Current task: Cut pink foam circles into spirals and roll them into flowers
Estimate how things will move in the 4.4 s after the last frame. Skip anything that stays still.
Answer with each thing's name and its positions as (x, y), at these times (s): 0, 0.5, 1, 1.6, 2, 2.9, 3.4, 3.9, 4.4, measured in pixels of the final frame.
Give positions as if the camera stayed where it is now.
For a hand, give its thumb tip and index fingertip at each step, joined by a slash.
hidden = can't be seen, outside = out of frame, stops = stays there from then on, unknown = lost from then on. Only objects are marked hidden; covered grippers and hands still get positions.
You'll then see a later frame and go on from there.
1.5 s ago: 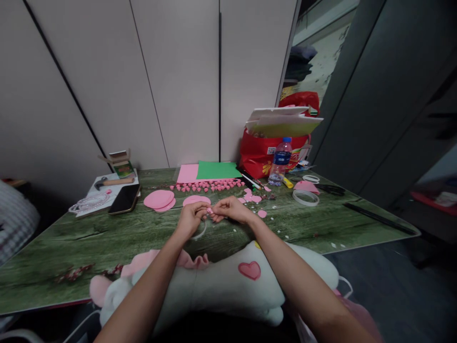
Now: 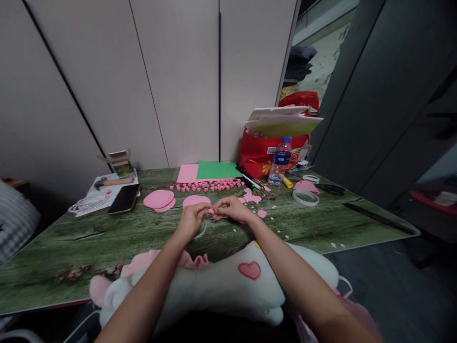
right hand: (214, 212)/(214, 212) (215, 210)/(213, 210) (215, 204)/(215, 206) (216, 207)/(215, 202) (215, 208)/(213, 205) (215, 209)/(209, 206) stops

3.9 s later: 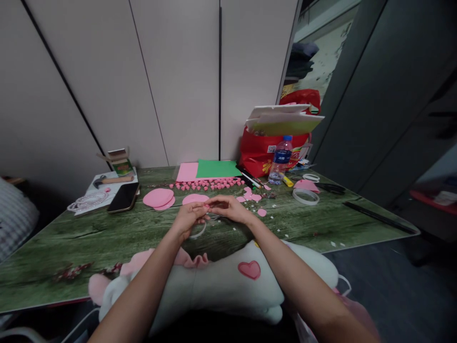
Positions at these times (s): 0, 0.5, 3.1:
small pink rolled foam flower: (207, 208) (208, 209) (209, 189)
left hand: (212, 210)/(211, 207) (213, 212)/(212, 209) (188, 203)/(188, 194)
right hand: (212, 212)/(206, 204) (211, 212)/(207, 205) (210, 189)/(212, 188)

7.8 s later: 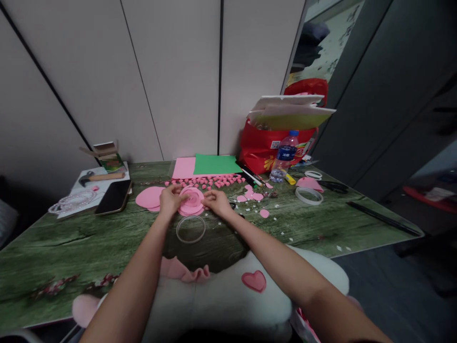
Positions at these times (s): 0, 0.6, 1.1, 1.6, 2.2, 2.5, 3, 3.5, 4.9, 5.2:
black-handled scissors: (231, 210) (231, 210) (231, 210) (231, 210) (231, 210) (231, 210) (229, 213) (228, 210) (217, 198) (217, 197)
left hand: (191, 195)/(183, 186) (186, 181)/(188, 185) (190, 186)/(186, 177) (196, 189)/(193, 184) (203, 195)/(201, 190) (201, 193)/(200, 190) (199, 189)/(197, 185) (196, 188)/(192, 183) (201, 190)/(197, 180) (201, 190)/(197, 179)
right hand: (200, 201)/(203, 198) (207, 189)/(208, 189) (203, 194)/(204, 191) (203, 195)/(204, 191) (206, 189)/(204, 189) (207, 190)/(205, 188) (237, 215)/(227, 208) (235, 214)/(226, 206) (216, 212)/(210, 196) (217, 213)/(210, 197)

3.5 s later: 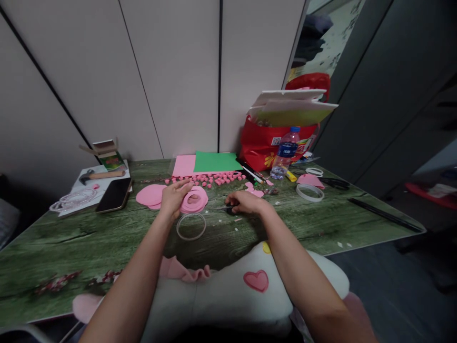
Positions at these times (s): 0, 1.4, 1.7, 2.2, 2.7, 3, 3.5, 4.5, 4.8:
pink spiral-cut foam circle: (195, 199) (198, 201) (198, 201) (199, 201) (200, 200) (200, 201) (200, 201) (209, 207) (207, 207)
black-handled scissors: (228, 208) (217, 195) (217, 194) (219, 195) (220, 195) (223, 194) (229, 204) (232, 211) (232, 211)
left hand: (195, 185)/(192, 180) (201, 187)/(197, 177) (200, 187)/(197, 176) (201, 187)/(197, 176) (199, 187)/(196, 174) (199, 187)/(197, 175) (199, 185)/(200, 183) (211, 192)/(211, 193) (208, 190)/(208, 192)
right hand: (235, 211)/(226, 204) (216, 209)/(210, 193) (217, 210)/(210, 194) (216, 212)/(210, 196) (217, 212)/(215, 203) (218, 207)/(218, 200) (237, 213)/(227, 201) (213, 193)/(212, 192) (213, 195)/(210, 191)

